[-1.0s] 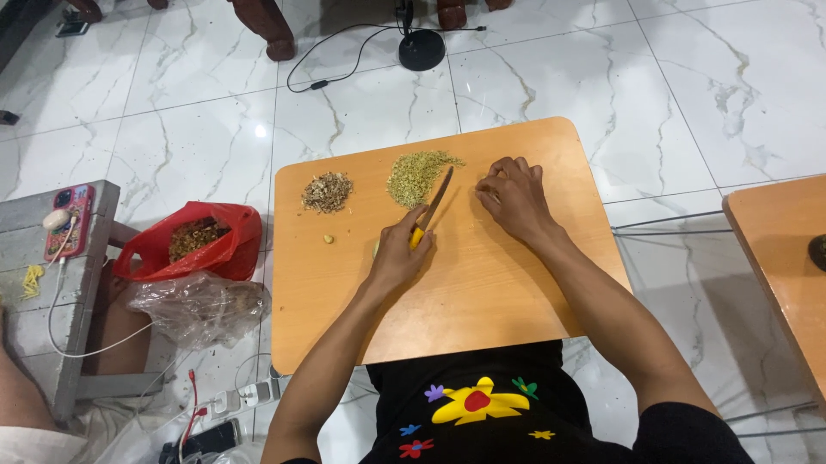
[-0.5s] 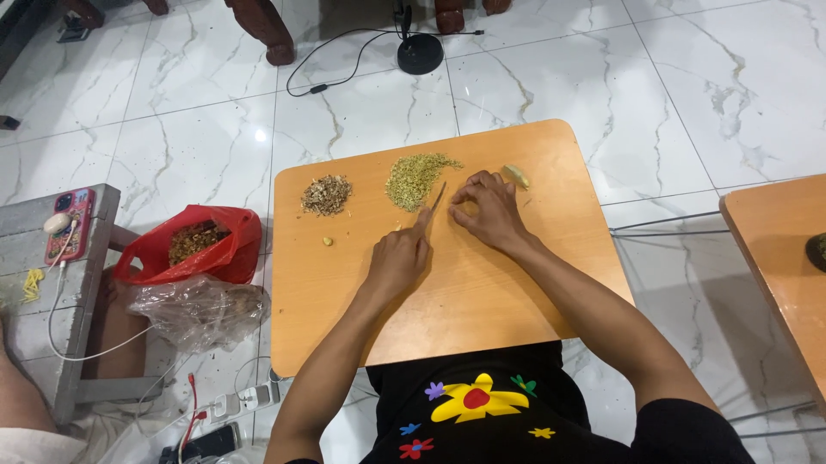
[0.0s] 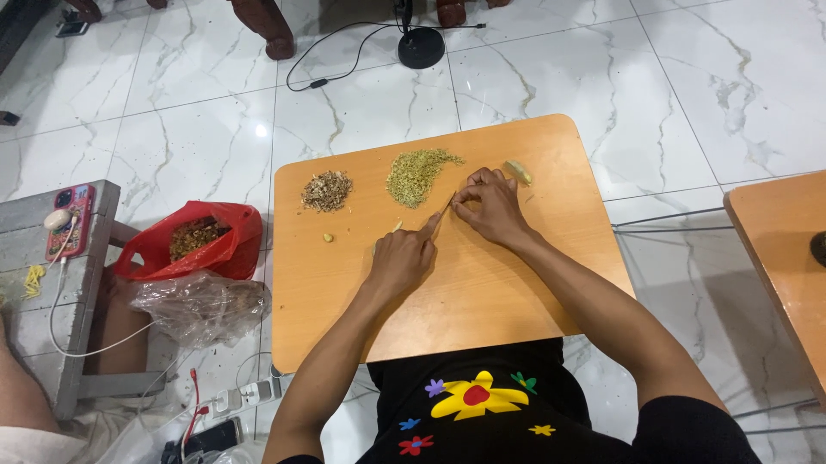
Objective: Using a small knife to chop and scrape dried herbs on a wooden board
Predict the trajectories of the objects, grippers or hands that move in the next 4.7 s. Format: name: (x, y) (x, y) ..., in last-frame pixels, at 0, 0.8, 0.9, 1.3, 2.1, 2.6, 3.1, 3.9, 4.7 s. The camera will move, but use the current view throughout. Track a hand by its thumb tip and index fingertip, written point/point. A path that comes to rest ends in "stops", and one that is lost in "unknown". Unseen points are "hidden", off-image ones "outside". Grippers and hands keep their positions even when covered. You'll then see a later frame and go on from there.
right hand: (455, 206)/(457, 205) (460, 207)/(461, 207) (459, 207)/(460, 206) (460, 208)/(460, 206) (462, 206)/(463, 205) (461, 206)/(462, 205) (462, 207)/(462, 205) (466, 215)/(464, 212) (467, 217)/(464, 217)

